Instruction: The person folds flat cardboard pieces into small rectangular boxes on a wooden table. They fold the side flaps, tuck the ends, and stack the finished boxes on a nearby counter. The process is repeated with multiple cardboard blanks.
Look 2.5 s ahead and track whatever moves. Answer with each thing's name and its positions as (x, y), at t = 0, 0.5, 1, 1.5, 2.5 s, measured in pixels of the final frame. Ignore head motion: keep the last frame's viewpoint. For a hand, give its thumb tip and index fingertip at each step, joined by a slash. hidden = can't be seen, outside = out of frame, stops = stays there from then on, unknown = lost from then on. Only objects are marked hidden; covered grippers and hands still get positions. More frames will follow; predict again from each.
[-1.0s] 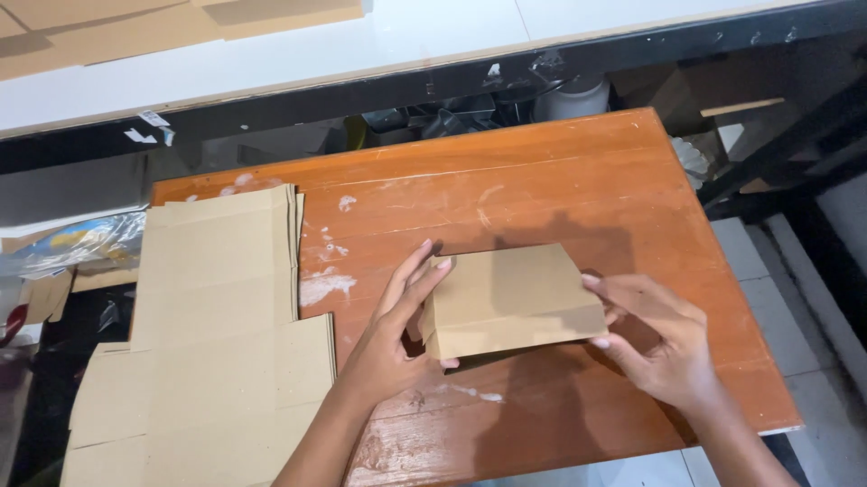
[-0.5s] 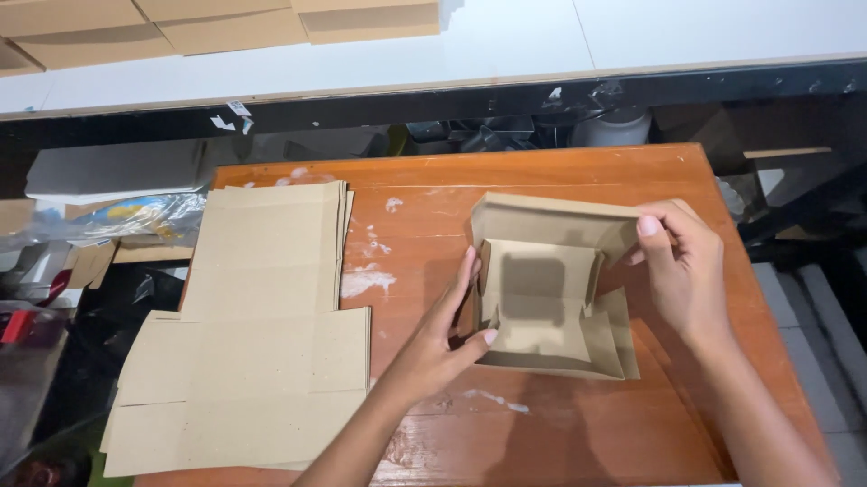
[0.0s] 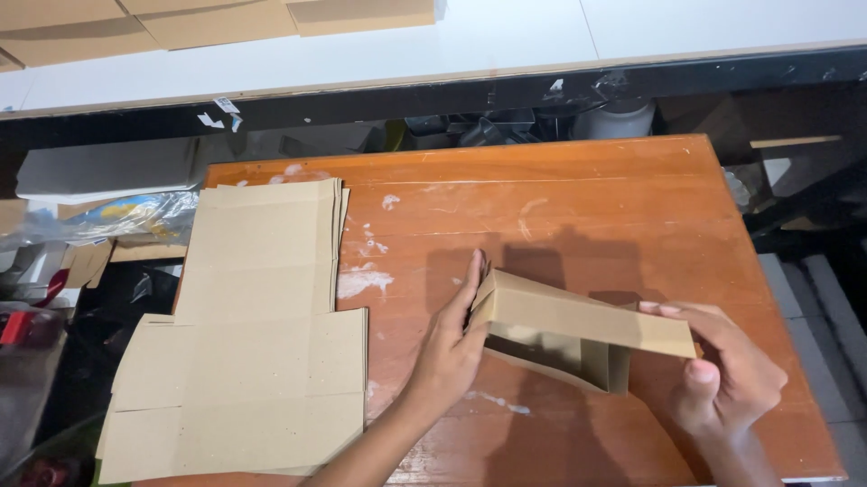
left hand: (489, 304)/(475, 250) (483, 302)/(506, 261) (479, 310)/(509, 264) (501, 289)/(509, 263) (494, 283)/(506, 253)
right hand: (702, 366)/(668, 312) (696, 359)/(673, 313) (694, 345)/(664, 299) (644, 353)/(646, 324) (639, 344)/(641, 294)

